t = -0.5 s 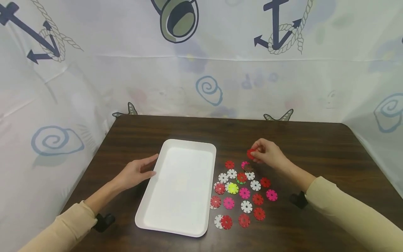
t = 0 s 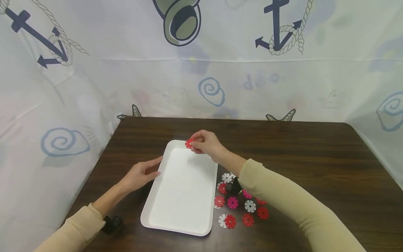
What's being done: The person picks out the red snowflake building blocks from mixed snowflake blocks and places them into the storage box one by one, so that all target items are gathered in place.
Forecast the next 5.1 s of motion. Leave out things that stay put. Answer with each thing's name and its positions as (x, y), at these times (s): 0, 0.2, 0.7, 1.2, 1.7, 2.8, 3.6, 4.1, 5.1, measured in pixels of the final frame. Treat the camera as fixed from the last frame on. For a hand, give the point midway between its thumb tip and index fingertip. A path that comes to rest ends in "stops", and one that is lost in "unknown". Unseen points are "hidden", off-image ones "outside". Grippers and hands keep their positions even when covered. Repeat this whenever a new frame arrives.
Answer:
red snowflake block: (190, 144) (179, 148) (177, 155) (178, 157) stops
right hand: (187, 142) (175, 146) (173, 152) (175, 154) (176, 153) (182, 146) (216, 146) (240, 154) (267, 173)

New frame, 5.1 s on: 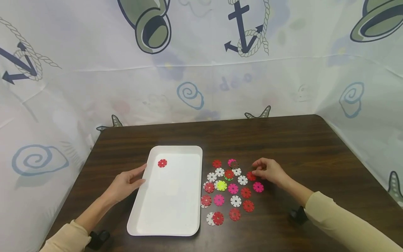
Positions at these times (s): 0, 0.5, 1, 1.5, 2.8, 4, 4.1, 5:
red snowflake block: (251, 176) (251, 176) (251, 175) (251, 176) (252, 172) (186, 155) (180, 155) (159, 167)
right hand: (247, 169) (245, 173) (245, 174) (246, 175) (247, 170) (182, 153) (176, 153) (154, 165)

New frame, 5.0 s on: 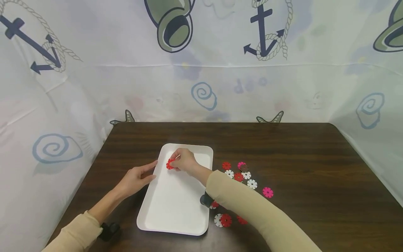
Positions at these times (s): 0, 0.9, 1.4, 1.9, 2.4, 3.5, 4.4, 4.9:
red snowflake block: (171, 165) (169, 173) stops
right hand: (166, 162) (164, 170) (165, 169) (165, 168) (168, 163) (213, 159) (240, 172) (246, 184)

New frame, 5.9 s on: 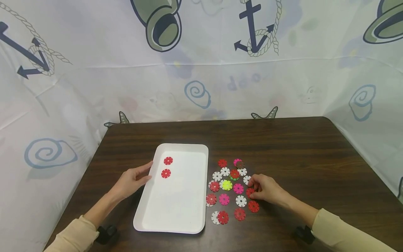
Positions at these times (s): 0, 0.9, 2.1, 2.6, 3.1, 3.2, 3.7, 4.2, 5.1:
red snowflake block: (251, 193) (251, 191) (246, 188) (220, 177) (184, 173) (177, 173) (159, 173) (159, 183) (161, 186)
right hand: (243, 192) (244, 191) (238, 186) (213, 176) (178, 172) (172, 171) (153, 173) (153, 183) (155, 185)

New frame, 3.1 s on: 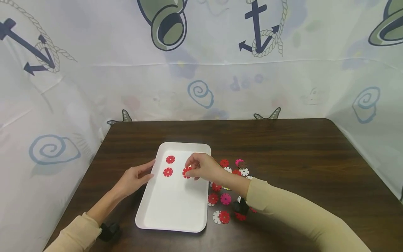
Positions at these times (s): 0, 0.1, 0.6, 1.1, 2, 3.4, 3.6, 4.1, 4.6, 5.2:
red snowflake block: (187, 172) (181, 172) (162, 172) (161, 182) (164, 185) stops
right hand: (181, 171) (175, 170) (156, 171) (155, 181) (158, 183) (169, 173) (179, 171) (203, 168) (221, 171) (238, 180)

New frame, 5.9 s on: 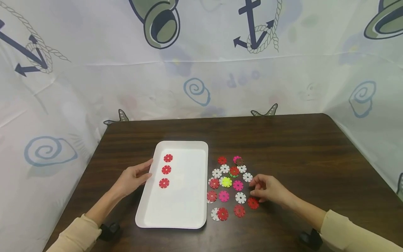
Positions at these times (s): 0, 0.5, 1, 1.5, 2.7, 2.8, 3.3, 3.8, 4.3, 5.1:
red snowflake block: (253, 203) (253, 203) (252, 203) (252, 202) (252, 202) (253, 202) (246, 192) (206, 186) (176, 190) (159, 197)
right hand: (244, 190) (245, 196) (246, 199) (246, 199) (246, 201) (246, 201) (239, 191) (200, 184) (170, 188) (154, 194)

